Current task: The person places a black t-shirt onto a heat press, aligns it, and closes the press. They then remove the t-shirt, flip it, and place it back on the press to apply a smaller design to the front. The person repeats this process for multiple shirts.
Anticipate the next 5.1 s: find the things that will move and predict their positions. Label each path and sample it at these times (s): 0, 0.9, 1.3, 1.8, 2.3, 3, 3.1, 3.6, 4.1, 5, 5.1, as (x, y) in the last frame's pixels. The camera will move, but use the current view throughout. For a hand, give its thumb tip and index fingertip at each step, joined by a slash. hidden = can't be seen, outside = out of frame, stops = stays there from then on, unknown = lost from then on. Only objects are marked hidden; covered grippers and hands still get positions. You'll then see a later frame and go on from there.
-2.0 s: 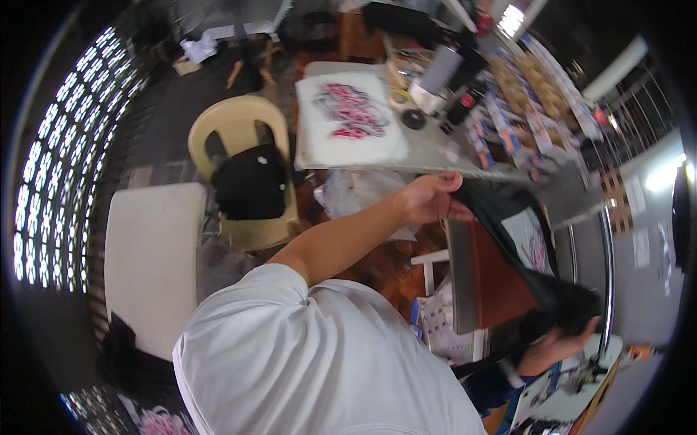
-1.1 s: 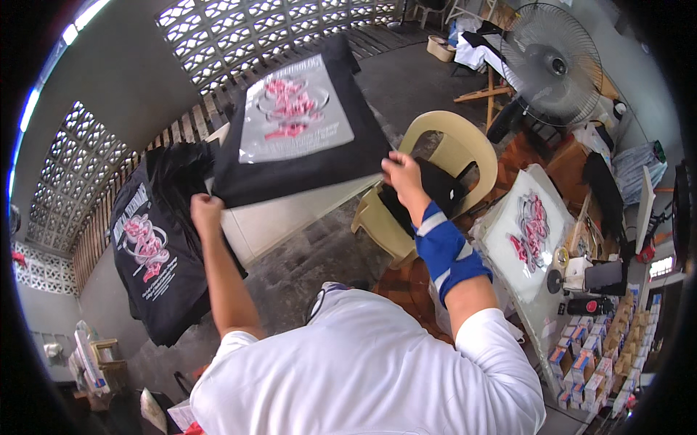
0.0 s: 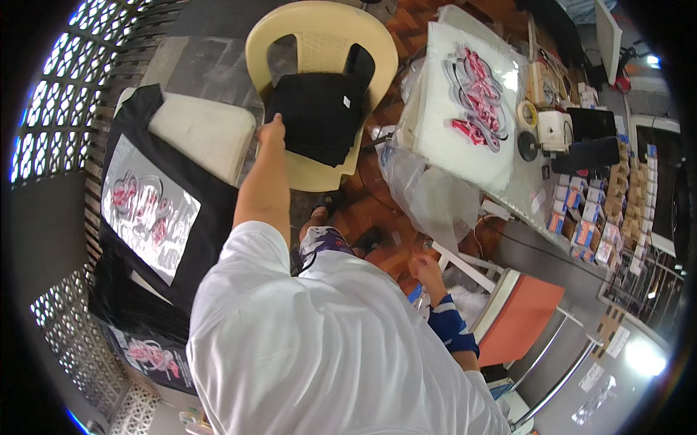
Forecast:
plain black t-shirt: (314, 116) (419, 299) (402, 334) (414, 351) (436, 336) (502, 343) (501, 342) (513, 342) (543, 347) (504, 308) (505, 308)
left hand: (275, 115)/(256, 130) (397, 275)/(417, 264) (396, 303)/(397, 297) (397, 292)/(412, 283) (456, 283)/(463, 285) (548, 252)/(555, 260) (552, 257)/(556, 263) (554, 256)/(557, 258) (608, 249)/(606, 242) (556, 290)/(561, 290) (541, 306)/(547, 307)
right hand: (414, 257)/(413, 257) (430, 307)/(440, 307) (403, 352)/(406, 362) (398, 360)/(408, 359) (403, 378)/(408, 383) (434, 402)/(441, 401) (440, 399)/(447, 396) (455, 403)/(462, 402) (493, 427)/(489, 427) (526, 344)/(525, 349) (532, 323)/(534, 330)

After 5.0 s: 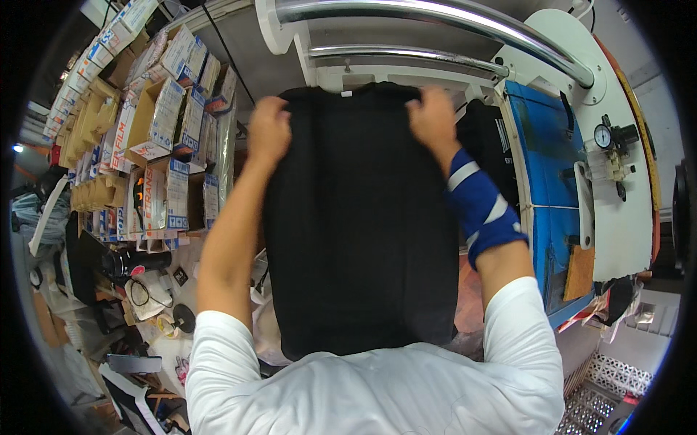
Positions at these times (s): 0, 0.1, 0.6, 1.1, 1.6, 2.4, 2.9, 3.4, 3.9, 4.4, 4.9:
plain black t-shirt: (359, 217) (358, 223) (357, 238) (358, 236) (358, 243) (357, 255) (360, 251) (361, 227) (355, 215) (354, 213) (361, 209)
left hand: (286, 114)/(280, 101) (327, 129)/(323, 109) (341, 323)/(339, 294) (262, 285)/(268, 283) (253, 303)/(259, 299) (259, 303)/(266, 297) (249, 302)/(256, 298) (282, 290)/(295, 289) (229, 156)/(242, 154) (235, 158)/(241, 155) (245, 150)/(253, 151)
right hand: (412, 105)/(423, 93) (365, 127)/(378, 101) (397, 304)/(404, 273) (460, 271)/(453, 271) (476, 283)/(471, 284) (474, 285)/(467, 279) (471, 281)/(462, 282) (452, 270)/(446, 273) (462, 133)/(447, 133) (467, 148)/(456, 149) (468, 147)/(471, 148)

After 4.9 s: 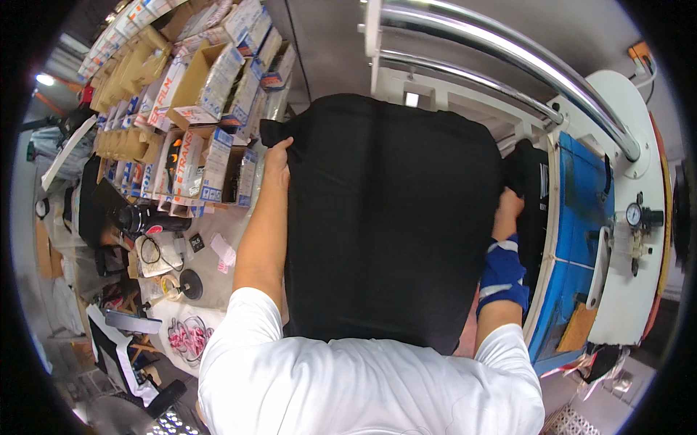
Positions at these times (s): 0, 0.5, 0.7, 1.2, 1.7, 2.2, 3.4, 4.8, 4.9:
plain black t-shirt: (390, 217) (387, 229) (387, 228) (383, 227) (392, 235) stops
small pink logo transfer: hidden hidden hidden hidden (219, 269) (219, 269) (201, 283) (433, 189) (436, 189)
left hand: (286, 136)/(294, 139) (291, 280)/(303, 279) (295, 284)/(304, 282) (364, 350)/(372, 336) (228, 264)/(225, 261) (228, 253)/(209, 240) (220, 260)/(210, 253) (431, 152)/(442, 142) (435, 142)/(445, 133)
right hand: (502, 179)/(505, 179) (472, 293)/(459, 291) (468, 296)/(458, 294) (388, 348)/(391, 326) (397, 352)/(403, 353) (417, 366)/(425, 369) (404, 341)/(410, 340) (457, 181)/(461, 175) (461, 167)/(468, 155)

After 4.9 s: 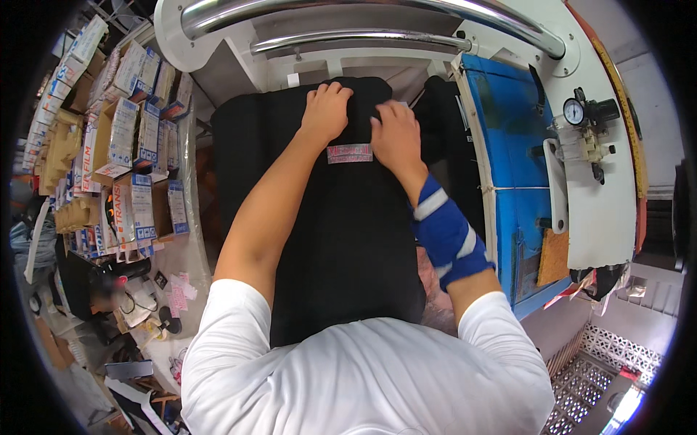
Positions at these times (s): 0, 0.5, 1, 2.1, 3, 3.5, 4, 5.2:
small pink logo transfer: (350, 153) (348, 148) (346, 141) (345, 139) (354, 141) (354, 141) (350, 142) (345, 140)
left hand: (340, 107)/(348, 95) (317, 124)/(323, 110) (337, 173)/(328, 148) (334, 172)/(327, 149) (220, 137)/(217, 140) (220, 138)/(216, 137) (296, 169)/(290, 150) (333, 175)/(326, 151)
right hand: (370, 123)/(375, 109) (371, 144)/(378, 124) (360, 169)/(371, 143) (360, 169)/(370, 144) (387, 105)/(399, 103) (386, 104)/(401, 105) (368, 164)/(374, 143) (359, 169)/(367, 145)

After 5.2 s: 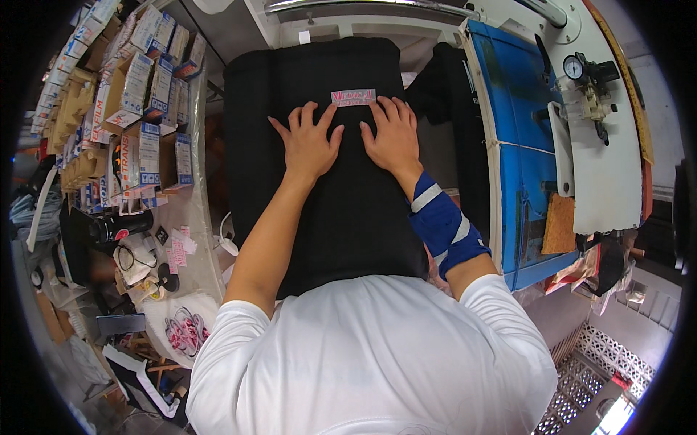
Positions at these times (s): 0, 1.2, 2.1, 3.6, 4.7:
blue and white heat press head: (534, 147) (534, 147) (534, 158) (534, 158) (364, 208)
left hand: (339, 129)/(333, 106) (376, 252)/(393, 276) (343, 190)/(347, 182) (289, 142)/(287, 126) (309, 299)/(309, 293)
right hand: (365, 125)/(374, 102) (328, 335)/(314, 309) (585, 212)/(588, 212) (580, 209)/(582, 208) (346, 278)/(414, 262)

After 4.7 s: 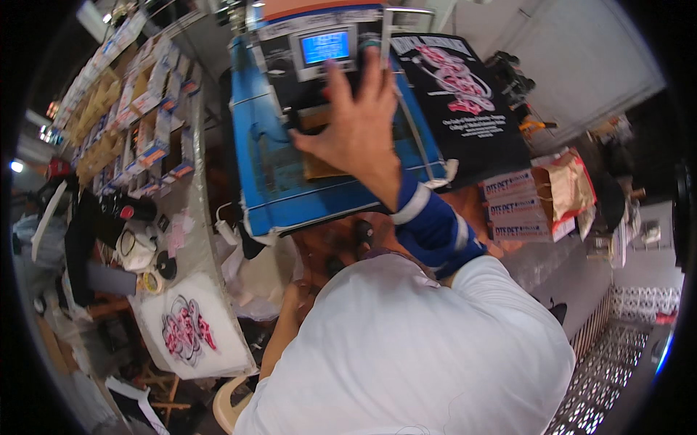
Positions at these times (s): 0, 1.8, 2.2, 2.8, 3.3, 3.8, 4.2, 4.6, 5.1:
black t-shirt with large pink print: hidden outside outside outside outside outside outside (401, 434) (396, 427)
large translucent transfer film: hidden outside outside outside outside (372, 434) outside (207, 402) (295, 300)
blue and white heat press head: (327, 125) hidden hidden hidden hidden hidden hidden hidden (303, 119)
black t-shirt with large pink print: (455, 96) outside (533, 425) (511, 403) stops

